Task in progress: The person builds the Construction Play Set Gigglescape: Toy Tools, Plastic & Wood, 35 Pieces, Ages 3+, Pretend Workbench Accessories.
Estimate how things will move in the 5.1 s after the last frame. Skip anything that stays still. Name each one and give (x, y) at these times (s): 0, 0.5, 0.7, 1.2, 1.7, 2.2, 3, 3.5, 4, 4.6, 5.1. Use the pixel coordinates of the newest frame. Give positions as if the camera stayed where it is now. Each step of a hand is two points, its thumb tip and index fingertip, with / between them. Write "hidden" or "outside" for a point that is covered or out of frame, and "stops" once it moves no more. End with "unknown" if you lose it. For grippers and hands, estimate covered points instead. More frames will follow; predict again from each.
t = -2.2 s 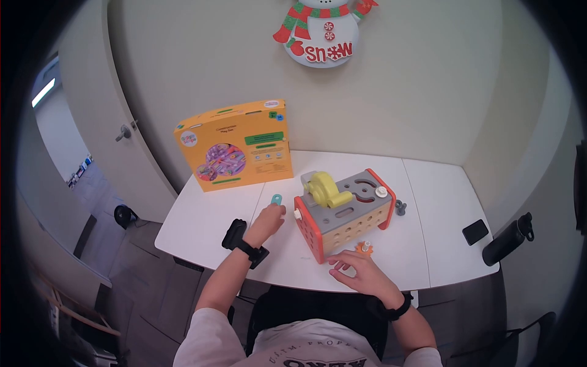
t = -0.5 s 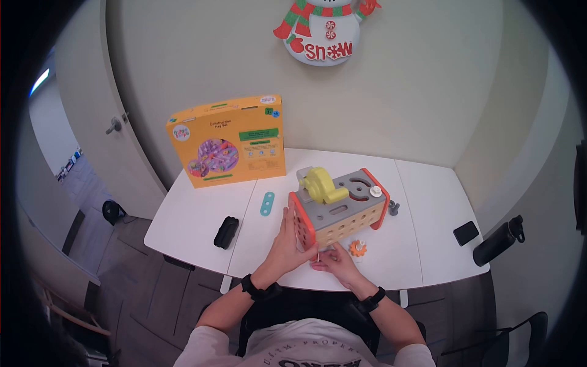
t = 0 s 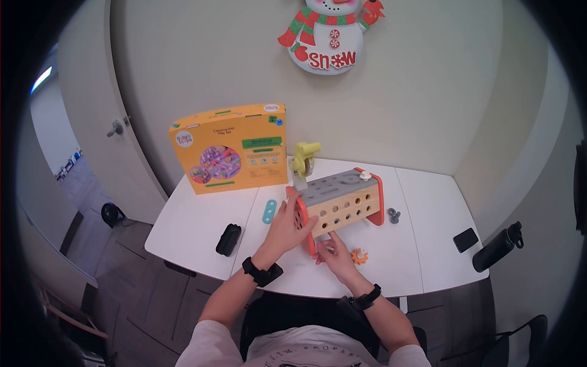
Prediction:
left hand: (315, 219)/(299, 193) (306, 202)/(295, 186) (303, 198)/(293, 182) (301, 205)/(290, 188) (302, 206)/(290, 190) stops
right hand: (317, 245)/(319, 230) (315, 218)/(317, 209) (311, 215)/(315, 204) (309, 206)/(311, 200) stops

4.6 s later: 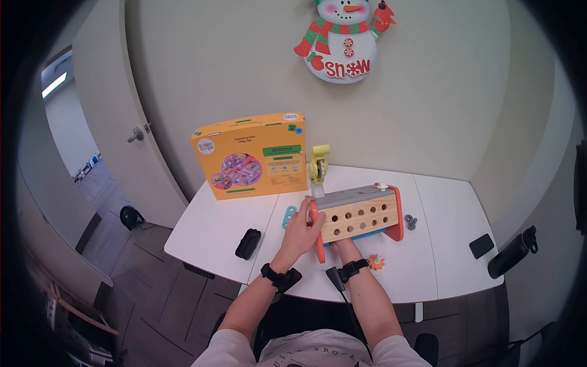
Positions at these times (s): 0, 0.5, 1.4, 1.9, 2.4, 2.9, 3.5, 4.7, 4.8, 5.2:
toy workbench with yellow saw: (356, 214) (356, 213) (357, 221) (358, 221) (358, 225) (358, 228) (360, 231) (357, 228) stops
orange gear with white bolt: (376, 262) (376, 262) (377, 261) (372, 261) (367, 264) (383, 254) (382, 255) (367, 252) (365, 251) (360, 250)
left hand: (322, 215)/(312, 197) (321, 214)/(312, 198) (333, 242)/(321, 217) (340, 246)/(325, 219) (344, 255)/(327, 227) (344, 271)/(331, 235) (355, 281)/(339, 245) (343, 273)/(331, 239) (340, 271)/(329, 237) (333, 268)/(323, 234)
right hand: (331, 212)/(326, 209) (313, 224)/(317, 211) (374, 266)/(387, 252) (366, 269)/(376, 255) (364, 269)/(370, 260) (378, 260)/(387, 254) (381, 260)/(389, 255) (372, 266)/(380, 264) (370, 267)/(377, 265) (366, 269)/(370, 264)

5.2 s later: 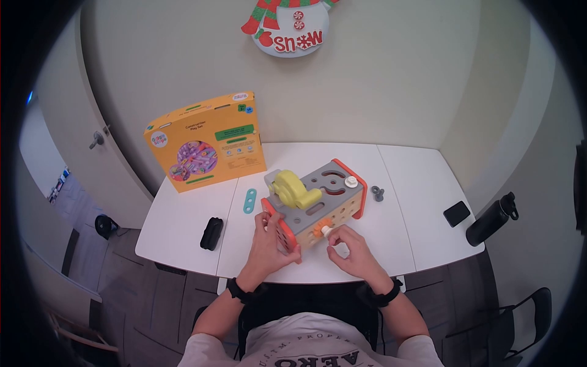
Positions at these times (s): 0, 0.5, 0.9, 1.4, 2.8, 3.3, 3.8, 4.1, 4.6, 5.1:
orange gear with white bolt: (323, 228) (314, 221) stops
gray toy bolt: (377, 192) (377, 192) (374, 189) (377, 192) (330, 246) (344, 222) (338, 213) stops
gray toy nut: (379, 198) (379, 198) (380, 197) (381, 197) (305, 247) (316, 256) (317, 258) (310, 255) (308, 253) (331, 235)
left hand: (297, 250)/(281, 215) (284, 236)/(272, 201) (284, 235)/(271, 202) (283, 234)/(267, 201) (299, 250)/(303, 244) (312, 253)/(312, 256) (313, 253)/(309, 257) (307, 251)/(303, 254) (306, 250)/(303, 252) (319, 248)/(322, 240)
right hand: (331, 248)/(335, 242) (379, 204)/(388, 196) (371, 196)/(378, 182) (373, 197)/(377, 191) (320, 256)/(322, 247) (338, 227)/(335, 224) (340, 219)/(338, 216) (340, 212)/(344, 211) (335, 226)/(338, 224) (337, 231)/(326, 239)

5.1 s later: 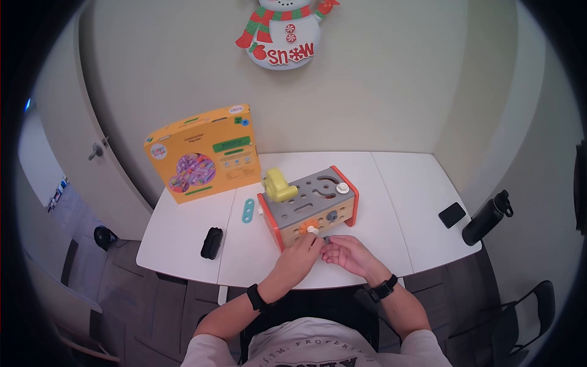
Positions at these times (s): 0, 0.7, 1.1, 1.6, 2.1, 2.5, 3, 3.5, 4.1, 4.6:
orange gear with white bolt: (310, 227) (313, 229) (306, 220) (297, 209) (300, 208) (302, 208) stops
gray toy bolt: (332, 217) (332, 216) (325, 210) (320, 201) (322, 199) stops
left hand: (316, 253)/(318, 245) (307, 238)/(329, 219) (298, 226)/(329, 212) (285, 222)/(325, 203) (289, 217)/(326, 201) (291, 219)/(327, 200) stops
right hand: (333, 237)/(322, 244) (338, 235)/(336, 233) (333, 235)/(332, 232) (321, 205)/(325, 196) (327, 199)/(323, 192) (327, 198)/(323, 191) (325, 199)/(318, 192) stops

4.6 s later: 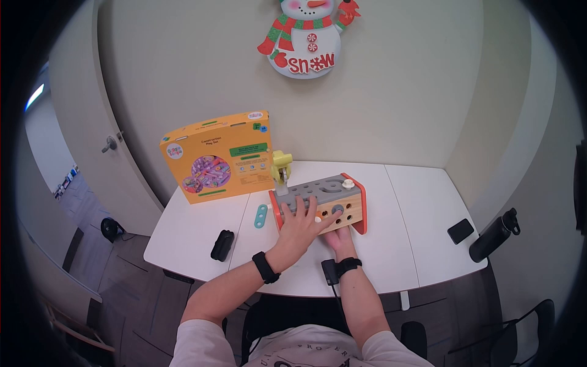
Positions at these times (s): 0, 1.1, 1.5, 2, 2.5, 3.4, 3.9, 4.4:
orange gear with white bolt: (317, 219) (318, 220) (318, 221) (319, 222) (319, 223) (327, 226) (331, 228) (331, 228)
gray toy bolt: (338, 210) (338, 211) (338, 212) (338, 213) (338, 213) (351, 218) stops
left hand: (305, 227)/(341, 211) (309, 226)/(341, 212) (312, 226)/(340, 213) (310, 226)/(341, 214) (309, 226)/(342, 214) (332, 237)/(352, 217) (313, 254)/(316, 240) (266, 225)/(261, 217)

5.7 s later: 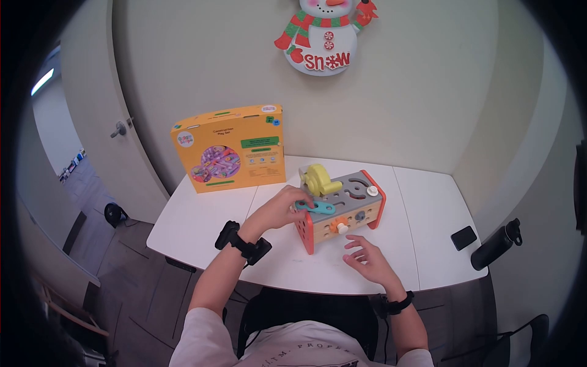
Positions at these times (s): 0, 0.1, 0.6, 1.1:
left hand: (305, 215)/(310, 207) (305, 215)/(310, 207) (317, 230)/(293, 177) (319, 235)/(289, 182)

